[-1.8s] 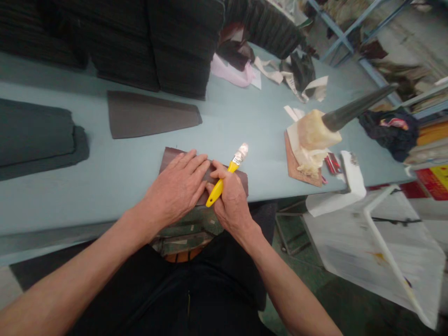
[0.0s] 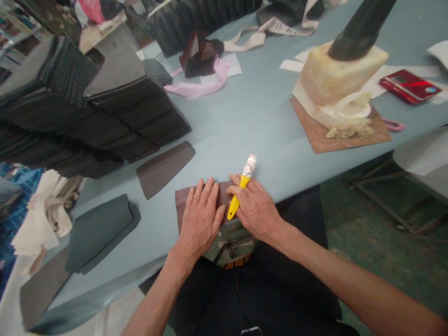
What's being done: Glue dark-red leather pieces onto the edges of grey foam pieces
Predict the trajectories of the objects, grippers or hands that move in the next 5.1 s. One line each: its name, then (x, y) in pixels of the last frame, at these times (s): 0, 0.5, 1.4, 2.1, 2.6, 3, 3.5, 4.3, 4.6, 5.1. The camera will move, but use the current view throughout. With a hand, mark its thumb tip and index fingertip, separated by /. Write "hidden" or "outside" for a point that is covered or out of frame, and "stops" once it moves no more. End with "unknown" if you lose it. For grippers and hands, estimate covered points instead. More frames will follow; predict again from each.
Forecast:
yellow-handled glue brush: (242, 187) (244, 186) (279, 176) (282, 189) (280, 194) (282, 199) (284, 200) (283, 191) (276, 189) (274, 190)
left hand: (220, 207)/(218, 186) (222, 206)/(205, 183) (213, 210)/(219, 192) (240, 209)/(226, 182) (245, 215)/(225, 180) (243, 216)/(226, 180) (242, 217)/(227, 179) (244, 218)/(228, 182) (242, 217)/(229, 183) (242, 214)/(230, 184)
right hand: (236, 203)/(226, 194) (239, 202)/(228, 193) (265, 191)/(259, 183) (267, 199)/(264, 195) (266, 204)/(261, 199) (267, 208)/(263, 202) (268, 209)/(265, 203) (262, 207)/(261, 203) (256, 205)/(253, 200) (251, 209)/(254, 198)

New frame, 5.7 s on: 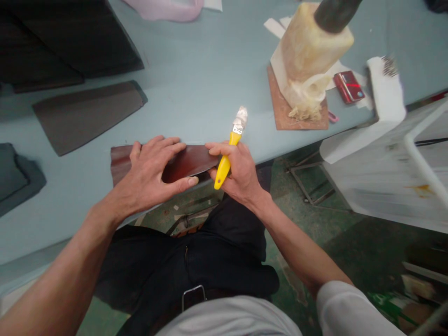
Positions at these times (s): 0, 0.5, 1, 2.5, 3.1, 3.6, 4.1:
yellow-handled glue brush: (231, 147) (223, 142) (222, 142) (214, 61) (202, 159) stops
grey foam piece faced with dark-red leather: (168, 166) (170, 168) (172, 170) (101, 127) hidden outside outside
left hand: (198, 178)/(188, 149) (190, 187)/(179, 149) (138, 205)/(140, 180) outside/(15, 134) unknown
right hand: (212, 168)/(208, 155) (211, 164)/(199, 155) (212, 163)/(199, 155) (172, 93)/(184, 71) (192, 168)/(186, 168) (194, 173)/(189, 172) (192, 169)/(188, 171)

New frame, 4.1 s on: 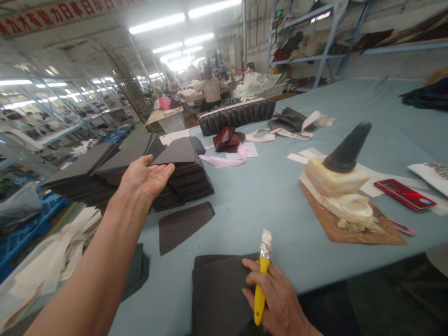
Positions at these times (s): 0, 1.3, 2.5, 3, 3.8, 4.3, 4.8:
yellow-handled glue brush: (262, 276) (270, 257) (264, 248) (264, 243) (268, 248) (271, 255) (240, 268)
grey foam piece faced with dark-red leather: (176, 152) (181, 161) stops
thin stack of grey foam pieces: (227, 294) (225, 279) (227, 272) (229, 273) (228, 275) (228, 279) (226, 279)
left hand: (154, 149)/(162, 151) (221, 324)/(198, 270) (212, 312)/(215, 248) (209, 312)/(215, 248) (205, 311)/(214, 251) (205, 312)/(215, 252) (210, 314)/(215, 252)
right hand: (253, 282)/(250, 285) (250, 272)/(253, 261) (258, 309)/(255, 266) (267, 297)/(256, 262) (264, 297)/(262, 271) (261, 300)/(262, 275) (230, 287)/(231, 287)

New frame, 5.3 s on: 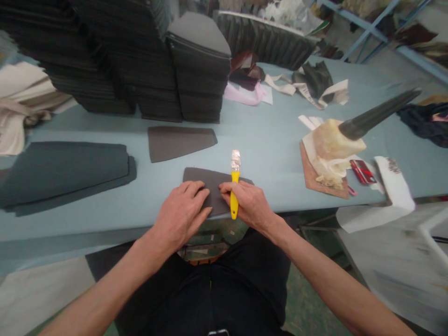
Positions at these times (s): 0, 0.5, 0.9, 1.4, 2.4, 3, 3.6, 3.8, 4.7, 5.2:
yellow-handled glue brush: (235, 184) (244, 177) (230, 171) (220, 166) (205, 150) (193, 143) (197, 141) (201, 143) (265, 187) (263, 213)
left hand: (209, 207)/(209, 193) (216, 216)/(209, 192) (214, 217)/(210, 193) (216, 215)/(210, 192) (213, 210)/(210, 192) (211, 210)/(209, 192) (209, 210)/(209, 192) (210, 210)/(209, 192) (213, 201)/(212, 191) (234, 212)/(236, 218)
right hand: (223, 194)/(222, 194) (235, 180)/(225, 170) (233, 165)/(219, 168) (220, 156)/(218, 165) (194, 146)/(200, 156) (174, 151)/(191, 159) (178, 148)/(195, 157) (187, 140)/(199, 151) (271, 175)/(266, 184) (271, 203)/(266, 211)

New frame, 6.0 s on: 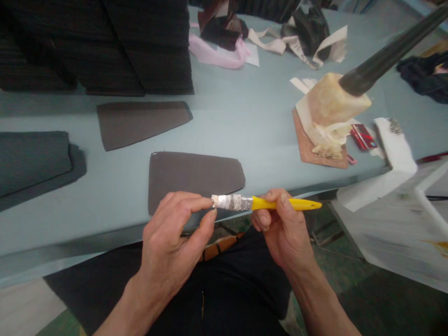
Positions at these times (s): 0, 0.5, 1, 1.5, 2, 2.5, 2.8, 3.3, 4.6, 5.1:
yellow-handled glue brush: (265, 203) (272, 213) outside (314, 255) (299, 242) (290, 235) (290, 236) (285, 233) (285, 242) (285, 243)
left hand: (208, 209)/(211, 208) (204, 213)/(208, 222) (176, 213)/(177, 214) (257, 249)/(256, 262) (257, 254)/(249, 255) (254, 248)/(250, 255) (254, 253)/(247, 266) (246, 245)/(239, 261) (255, 264)/(245, 283) (254, 266)/(242, 282)
right hand: (284, 193)/(265, 203) (287, 205)/(269, 215) unknown

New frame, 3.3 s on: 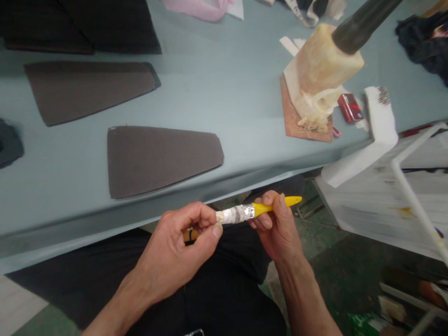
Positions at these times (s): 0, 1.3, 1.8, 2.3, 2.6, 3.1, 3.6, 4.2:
yellow-handled glue brush: (258, 209) (259, 217) (258, 219) (390, 237) (272, 228) (267, 231) (268, 239) (272, 235)
left hand: (216, 223)/(210, 239) (224, 241)/(215, 260) (223, 243)/(213, 259) (188, 234)/(178, 251) (209, 244)/(201, 261) (206, 243)/(200, 254) (202, 237)/(195, 252) (187, 239)/(182, 256)
right hand: (282, 192)/(264, 206) (280, 198)/(265, 211) (279, 197)/(265, 213) (414, 228)/(359, 238) (292, 222)/(272, 226) (277, 231)/(266, 235) (268, 245)/(258, 248) (285, 232)/(277, 243)

